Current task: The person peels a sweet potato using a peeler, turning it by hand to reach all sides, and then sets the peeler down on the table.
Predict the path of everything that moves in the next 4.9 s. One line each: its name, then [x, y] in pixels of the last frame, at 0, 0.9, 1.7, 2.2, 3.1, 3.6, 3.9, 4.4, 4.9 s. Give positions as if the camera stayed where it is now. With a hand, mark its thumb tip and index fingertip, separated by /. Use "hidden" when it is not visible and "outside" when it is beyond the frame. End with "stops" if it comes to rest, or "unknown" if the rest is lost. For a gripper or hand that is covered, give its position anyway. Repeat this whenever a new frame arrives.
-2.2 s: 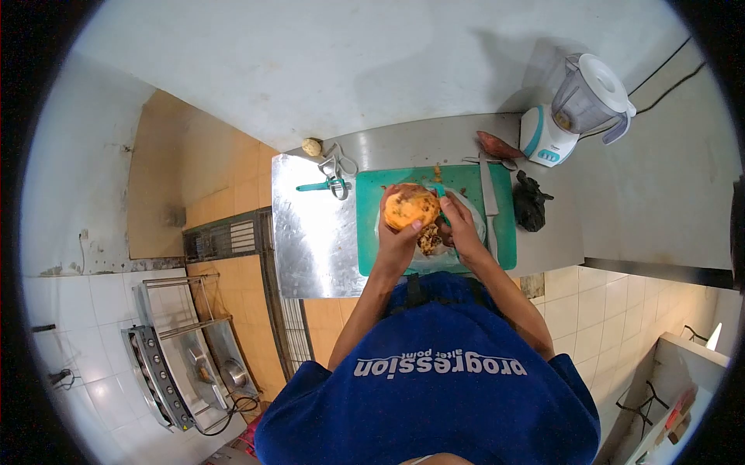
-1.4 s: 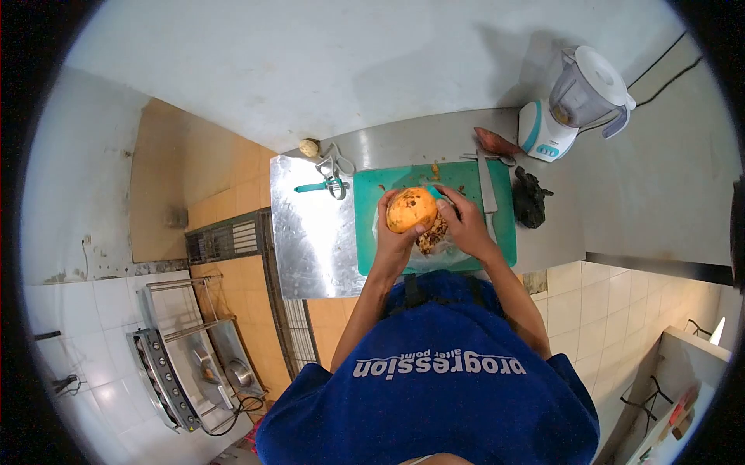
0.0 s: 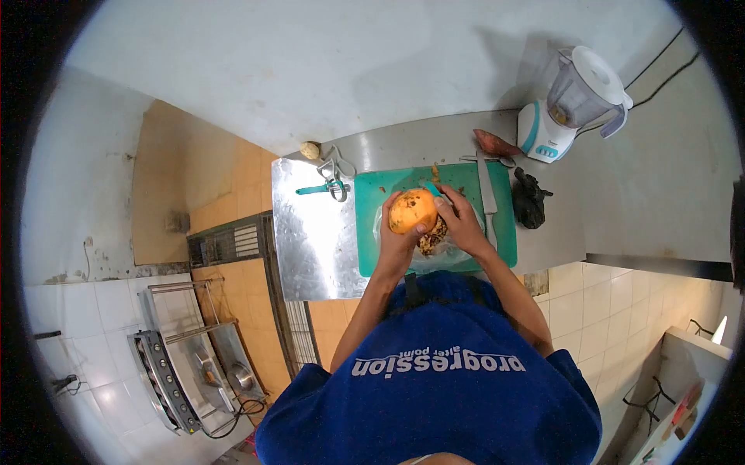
teal vegetable peeler: [435, 192] [425, 203] [420, 215] [415, 214] [416, 212] [425, 199] [417, 211] [420, 209] [430, 198]
left hand: [425, 221]/[403, 191] [407, 210]/[396, 187] [402, 205]/[402, 192] [398, 207]/[397, 198] [387, 198]/[389, 194] [393, 202]/[394, 198] [393, 201]/[392, 196] [391, 201]/[396, 198] [402, 203]/[407, 198]
right hand: [435, 200]/[433, 184] [427, 205]/[424, 186] [426, 213]/[425, 187] [420, 213]/[418, 186] [424, 211]/[420, 194] [426, 204]/[424, 186] [424, 209]/[419, 191] [426, 208]/[419, 195] [432, 200]/[426, 192]

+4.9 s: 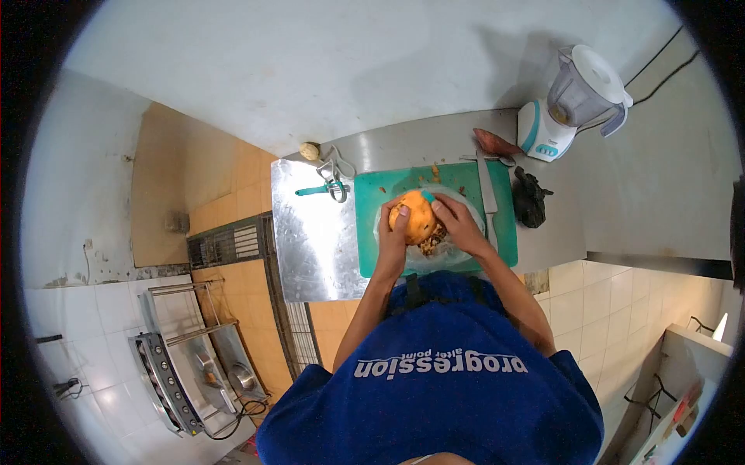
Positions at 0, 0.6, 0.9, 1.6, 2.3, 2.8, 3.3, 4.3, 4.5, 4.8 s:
teal vegetable peeler: [431, 199] [420, 207] [419, 201] [428, 195] [431, 199] [431, 197] [426, 210] [421, 212] stops
left hand: [402, 204]/[408, 198] [408, 206]/[402, 193] [406, 204]/[399, 191] [408, 207]/[403, 194] [400, 207]/[403, 192] [403, 208]/[405, 197] [411, 217]/[392, 191] [413, 232]/[402, 191] [414, 232]/[405, 192] [409, 227]/[403, 191]
right hand: [433, 201]/[427, 192] [425, 207]/[419, 197] [424, 200]/[416, 195] [430, 199]/[427, 194] [433, 203]/[422, 201] [436, 201]/[429, 198] [431, 212]/[420, 195] [424, 216]/[416, 187] [429, 220]/[422, 190] [433, 221]/[426, 189]

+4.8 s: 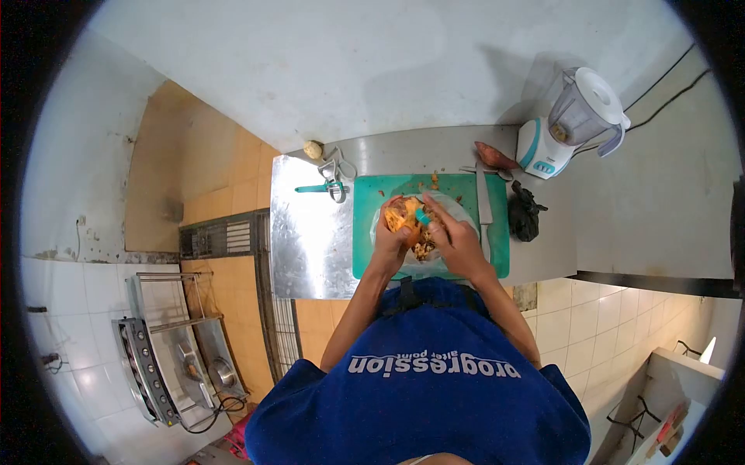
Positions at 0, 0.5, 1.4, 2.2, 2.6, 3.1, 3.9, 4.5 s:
teal vegetable peeler: [423, 217] [414, 225] [405, 229] [404, 228] [414, 218] [411, 222] [426, 201] [417, 211]
left hand: [409, 227]/[404, 193] [423, 230]/[404, 194] [388, 201]/[398, 193] [386, 200]/[402, 195] [384, 199]/[400, 196] [386, 202]/[403, 196] [391, 200]/[401, 189] [391, 203]/[388, 191]
right hand: [432, 223]/[428, 192] [425, 227]/[424, 192] [414, 230]/[419, 194] [412, 225]/[424, 188] [418, 223]/[430, 191] [417, 227]/[425, 192] [431, 203]/[424, 195] [418, 212]/[413, 200]

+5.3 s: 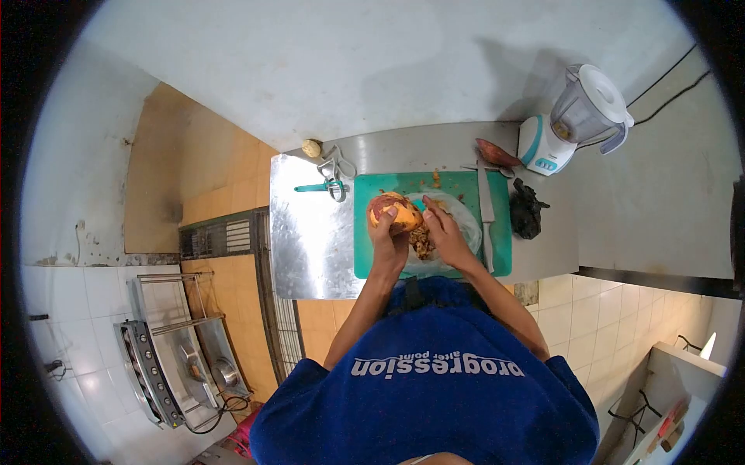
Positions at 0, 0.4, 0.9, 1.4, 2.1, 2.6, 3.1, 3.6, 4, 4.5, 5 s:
left hand: [394, 207]/[384, 191] [388, 206]/[377, 192] [398, 209]/[377, 191] [398, 211]/[374, 190] [394, 210]/[373, 189] [402, 212]/[370, 191] [404, 212]/[373, 193] [396, 210]/[367, 192] [394, 209]/[368, 191] [387, 207]/[368, 191] [382, 209]/[374, 190]
right hand: [426, 211]/[424, 201] [417, 217]/[412, 214] [424, 208]/[415, 202] [427, 208]/[417, 209] [421, 209]/[416, 198] [424, 205]/[413, 204] [422, 204]/[407, 216] [421, 201]/[413, 220] [422, 201]/[409, 216] [416, 208]/[404, 204] [416, 203]/[405, 199]

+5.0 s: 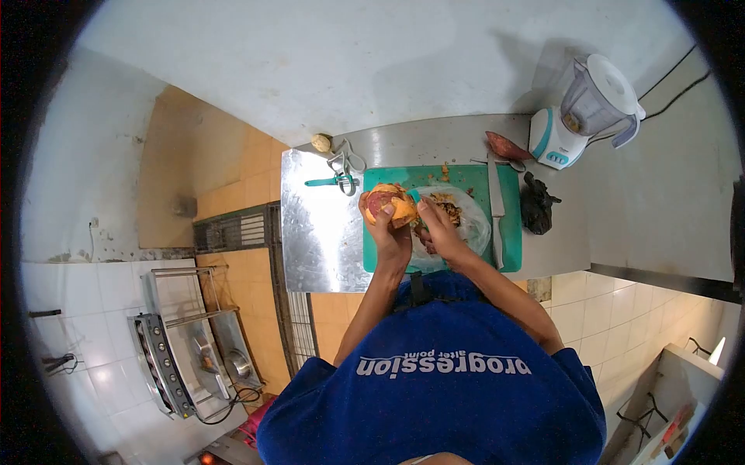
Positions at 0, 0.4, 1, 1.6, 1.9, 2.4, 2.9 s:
partly peeled orange sweet potato: [389, 206] [399, 208] [402, 209] [421, 213] [424, 216] [411, 220] [396, 214]
teal vegetable peeler: [417, 202] [440, 192] [436, 198] [454, 209] [454, 213] [431, 220] [448, 202]
left hand: [386, 203]/[380, 185] [379, 203]/[391, 188] [381, 203]/[394, 187] [411, 193]/[416, 185] [412, 194]/[425, 192] [400, 196]/[411, 193] [377, 203]/[393, 188]
right hand: [421, 197]/[411, 193] [428, 192]/[428, 177] [434, 205]/[424, 189] [440, 214]/[448, 198] [441, 219]/[445, 199] [427, 224]/[426, 206] [426, 212]/[430, 212]

